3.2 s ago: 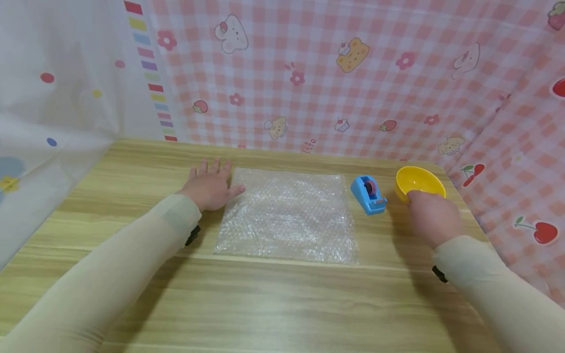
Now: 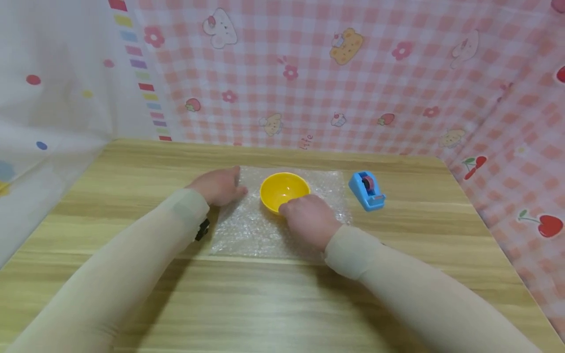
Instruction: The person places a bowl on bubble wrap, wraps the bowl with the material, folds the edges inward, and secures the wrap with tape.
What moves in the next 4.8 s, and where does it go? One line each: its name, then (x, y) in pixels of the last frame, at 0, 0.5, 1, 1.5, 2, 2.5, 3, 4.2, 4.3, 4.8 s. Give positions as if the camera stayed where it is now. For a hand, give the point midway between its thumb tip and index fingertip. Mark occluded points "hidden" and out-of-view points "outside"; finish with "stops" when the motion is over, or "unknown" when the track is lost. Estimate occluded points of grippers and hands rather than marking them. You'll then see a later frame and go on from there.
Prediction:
left hand: (243, 179) (242, 179) (242, 178) (242, 163) (245, 155) (252, 164) (256, 171) (274, 186) (274, 187) (277, 192)

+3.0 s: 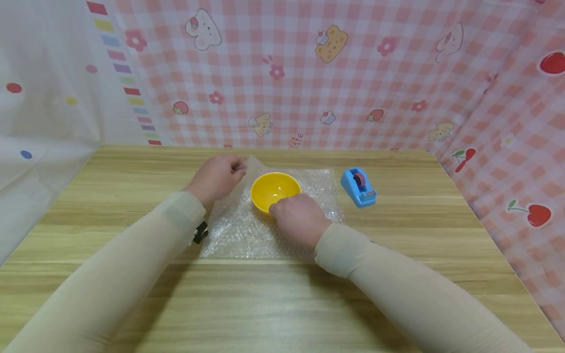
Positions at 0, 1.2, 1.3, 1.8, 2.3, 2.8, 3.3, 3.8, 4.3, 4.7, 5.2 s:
left hand: (246, 172) (264, 186) (264, 188) (267, 193) (268, 190) (271, 182) (271, 180) (274, 182) (284, 190) stops
right hand: (277, 215) (278, 215) (278, 215) (278, 215) (277, 215) (278, 215) (278, 216) (293, 197) (295, 197) (300, 191) (319, 180)

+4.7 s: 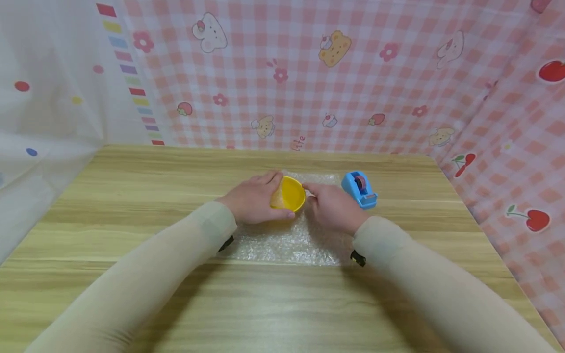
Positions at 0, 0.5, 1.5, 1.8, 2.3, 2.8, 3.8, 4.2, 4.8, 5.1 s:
right hand: (302, 193) (321, 182) (323, 187) (322, 186) (319, 178) (323, 173) (329, 167) (320, 174) (312, 170) (306, 172)

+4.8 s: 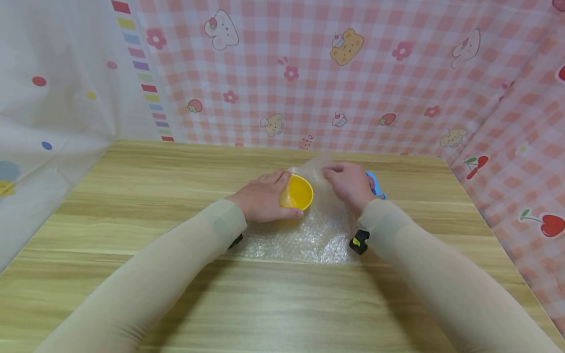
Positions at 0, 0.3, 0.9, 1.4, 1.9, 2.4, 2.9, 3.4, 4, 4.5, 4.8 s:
right hand: (321, 169) (315, 172) (295, 186) (290, 191) (288, 196) (288, 199) (286, 200) (289, 206) (296, 214) (324, 204) (336, 218)

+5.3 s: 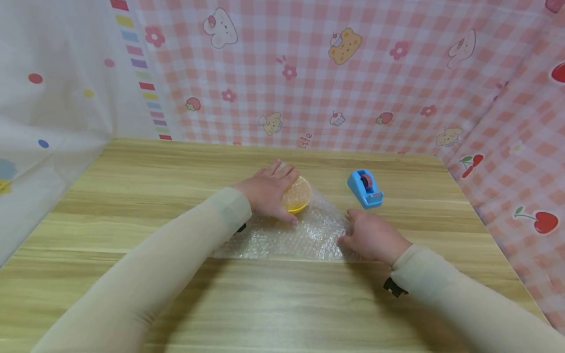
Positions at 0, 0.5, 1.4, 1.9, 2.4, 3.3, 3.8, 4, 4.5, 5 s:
right hand: (338, 227) (341, 231) (340, 215) (331, 211) (325, 202) (317, 185) (310, 180) (303, 183) (291, 188) (289, 200)

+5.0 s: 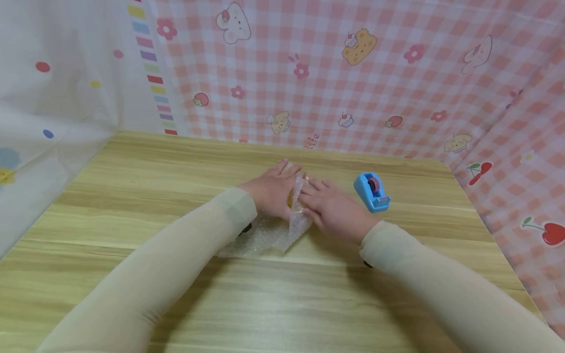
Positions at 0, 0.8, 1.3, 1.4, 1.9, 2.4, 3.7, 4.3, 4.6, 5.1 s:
clear bubble wrap sheet: (285, 223) (283, 223) (283, 223) (283, 222) (279, 219) (277, 216) (272, 215) stops
left hand: (302, 195) (299, 194) (295, 194) (292, 194) (276, 195) (274, 197) (253, 209) (242, 215) stops
right hand: (297, 201) (293, 208) (292, 208) (291, 209) (292, 208) (285, 199) unknown

